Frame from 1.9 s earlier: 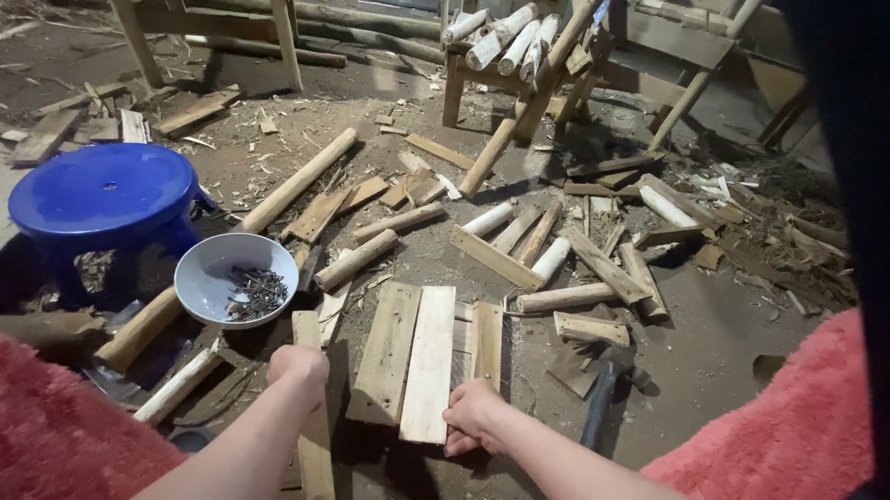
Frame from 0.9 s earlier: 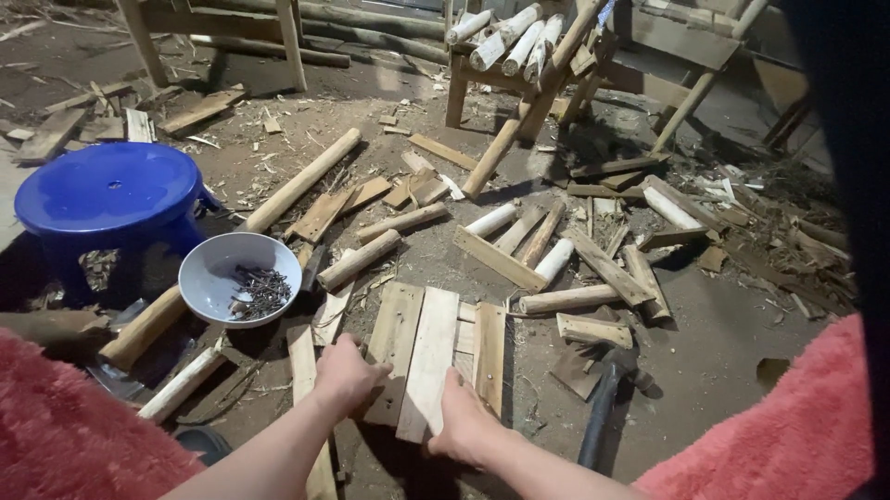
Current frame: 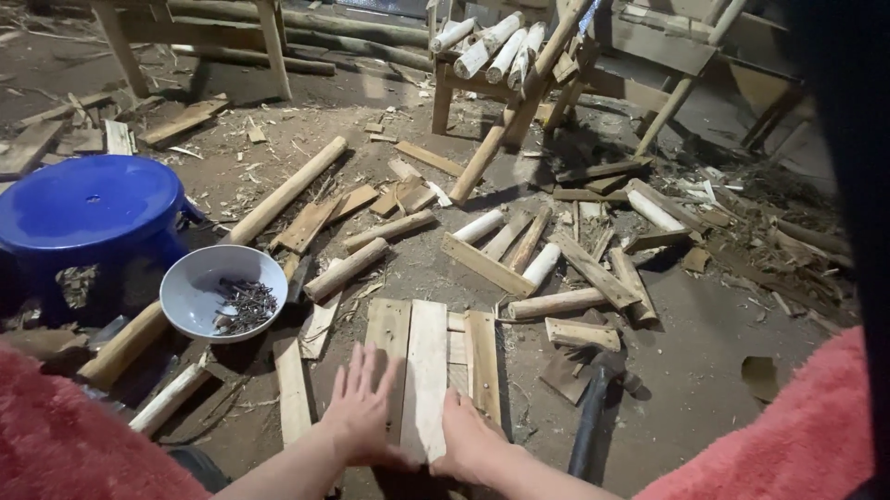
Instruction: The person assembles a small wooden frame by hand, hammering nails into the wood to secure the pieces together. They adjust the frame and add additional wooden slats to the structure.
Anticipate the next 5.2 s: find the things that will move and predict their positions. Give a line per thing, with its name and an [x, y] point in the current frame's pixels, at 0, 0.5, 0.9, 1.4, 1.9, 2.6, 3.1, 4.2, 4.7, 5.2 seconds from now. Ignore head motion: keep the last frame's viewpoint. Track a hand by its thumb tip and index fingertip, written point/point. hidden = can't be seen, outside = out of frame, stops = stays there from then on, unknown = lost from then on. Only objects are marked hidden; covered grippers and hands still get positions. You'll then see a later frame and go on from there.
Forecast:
left hand: [415, 466]/[400, 357] [410, 475]/[430, 377] [402, 453]/[427, 376] [401, 457]/[427, 376] [402, 464]/[378, 342] [400, 441]/[421, 378] [401, 431]/[420, 377] [402, 438]/[415, 380] [403, 430]/[415, 378] [407, 449]/[414, 377]
right hand: [437, 472]/[457, 386] [443, 462]/[454, 387] [445, 458]/[454, 388] [445, 455]/[451, 387] [439, 464]/[454, 387] [453, 452]/[452, 386] [454, 439]/[449, 389] [489, 415]/[492, 416] stops

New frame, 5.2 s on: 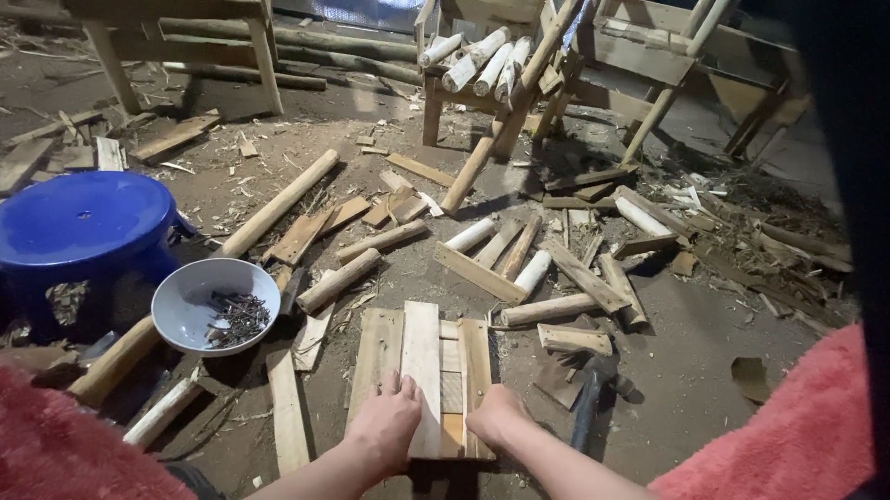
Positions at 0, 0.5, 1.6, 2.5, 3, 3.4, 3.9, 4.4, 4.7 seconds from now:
left hand: [401, 461]/[408, 387] [401, 467]/[412, 388] [402, 454]/[345, 366] [405, 456]/[344, 367] [404, 456]/[345, 368] [403, 457]/[346, 368] [402, 456]/[346, 367] [404, 453]/[345, 366] [398, 425]/[347, 370]
right hand: [482, 423]/[484, 425] [445, 448]/[451, 437] [433, 446]/[439, 448] [428, 419]/[427, 425] [434, 410]/[432, 414] [436, 403]/[436, 409] [433, 431]/[440, 432] [438, 427]/[444, 428] [438, 436]/[444, 432]

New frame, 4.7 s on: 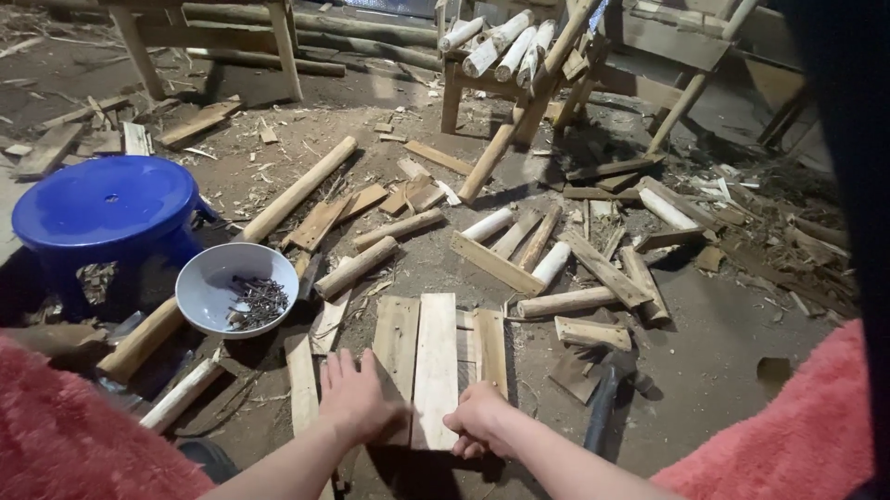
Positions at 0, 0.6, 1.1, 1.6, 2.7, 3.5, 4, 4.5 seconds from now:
pale wide wooden plank: [437, 369] [621, 342] [597, 365] stops
long narrow wooden slat: [305, 408] [316, 417] [344, 384] [438, 325] [631, 311] [639, 333] [649, 349] [649, 349]
brown weathered plank with nail: [608, 268] [608, 268] [608, 268] [608, 268] [608, 268] [596, 267] [610, 232] [508, 344]
left hand: [413, 411]/[363, 355] [315, 407]/[271, 403] [347, 359]/[339, 362] [436, 312]/[431, 324] [424, 378]/[375, 333] [421, 377]/[373, 333] [420, 379]/[373, 333] [425, 286]/[429, 289]
right hand: [453, 424]/[459, 420] [523, 356]/[522, 349] [505, 361]/[500, 350] [439, 385]/[428, 384] [637, 295]/[634, 297] [639, 276]/[630, 281] [664, 224]/[665, 220] [561, 256]/[562, 239]

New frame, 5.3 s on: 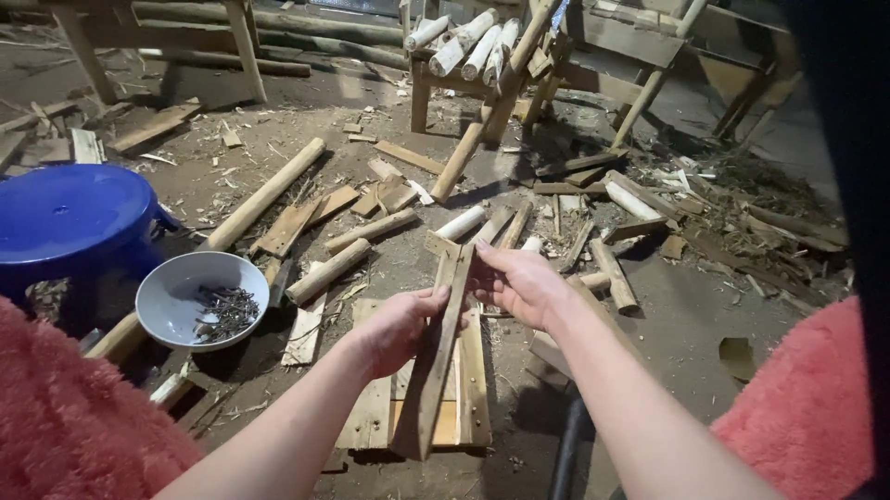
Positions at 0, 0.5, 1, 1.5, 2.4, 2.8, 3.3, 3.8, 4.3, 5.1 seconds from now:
brown weathered plank with nail: [435, 350] [406, 346] [415, 355] [416, 355] [410, 356] [408, 367] [407, 376] [409, 389] [416, 384] [399, 352]
left hand: [450, 290]/[461, 296] [432, 274]/[450, 298] [430, 256]/[471, 299] [436, 259]/[476, 297] [444, 273]/[468, 305] [445, 283]/[470, 322] [450, 292]/[468, 328] [456, 305]/[466, 345] [440, 373]/[444, 389] [443, 312]/[445, 307]
right hand: [476, 244]/[473, 255] [464, 259]/[473, 255] [470, 253]/[469, 257] [470, 247]/[469, 257] [462, 256]/[475, 260] [455, 274]/[469, 278] [458, 292]/[463, 294] [471, 306]/[469, 313] [464, 326]/[461, 344] [462, 264]/[457, 285]

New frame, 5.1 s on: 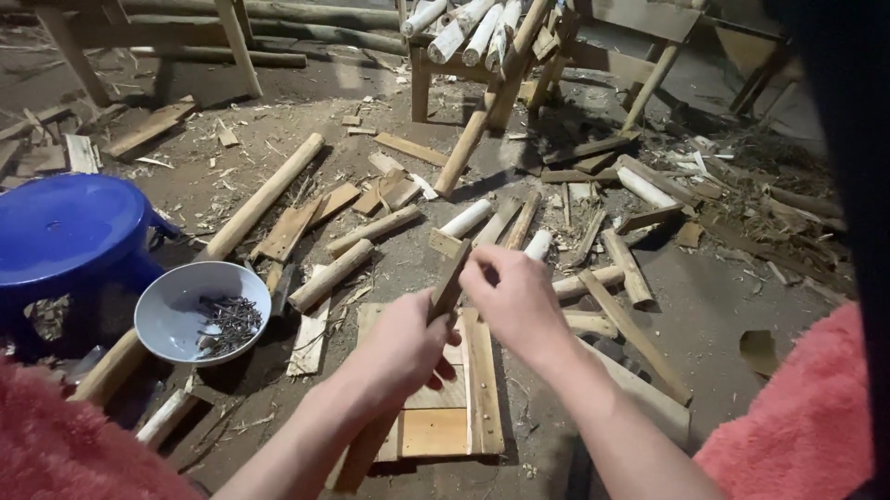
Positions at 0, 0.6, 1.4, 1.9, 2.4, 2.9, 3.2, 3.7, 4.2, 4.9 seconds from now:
brown weathered plank with nail: [402, 364] [399, 364] [416, 345] [418, 331] [418, 331] [418, 335] [415, 365] [414, 359] stops
left hand: [448, 322]/[450, 314] [445, 322]/[452, 322] [474, 324]/[454, 254] [467, 314]/[432, 244] [462, 323]/[433, 242] [471, 327]/[437, 257] [489, 329]/[443, 273] [470, 308]/[463, 304] [462, 305]/[452, 310] [461, 299]/[452, 304]
right hand: [467, 270]/[462, 293] [468, 271]/[463, 294] [480, 261]/[477, 259] [483, 242]/[475, 245] [479, 242]/[477, 247] [480, 243]/[476, 248] [489, 250]/[481, 254] [482, 271]/[478, 266] [499, 272]/[491, 264] [495, 270]/[488, 266]

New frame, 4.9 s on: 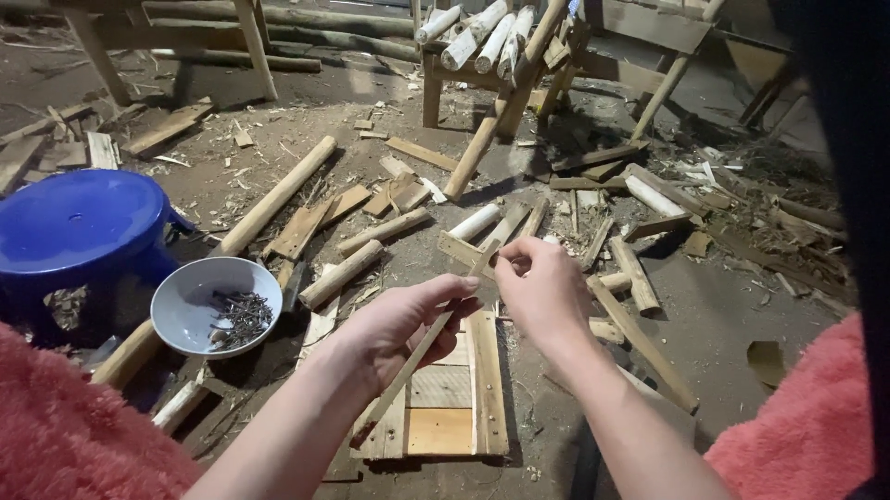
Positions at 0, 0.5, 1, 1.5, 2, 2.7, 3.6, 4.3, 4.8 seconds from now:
left hand: [470, 294]/[460, 300] [468, 291]/[456, 305] [474, 292]/[472, 314] [480, 285]/[474, 311] [462, 280]/[452, 300] [482, 284]/[479, 306] [477, 289]/[489, 311] [469, 278]/[465, 301] [468, 277]/[468, 306]
right hand: [502, 269]/[495, 265] [501, 269]/[489, 269] [502, 263]/[489, 275] [502, 260]/[495, 286] [482, 263]/[479, 266] [506, 254]/[500, 280] [503, 256]/[496, 285] [488, 246]/[476, 262] [488, 259]/[484, 280]

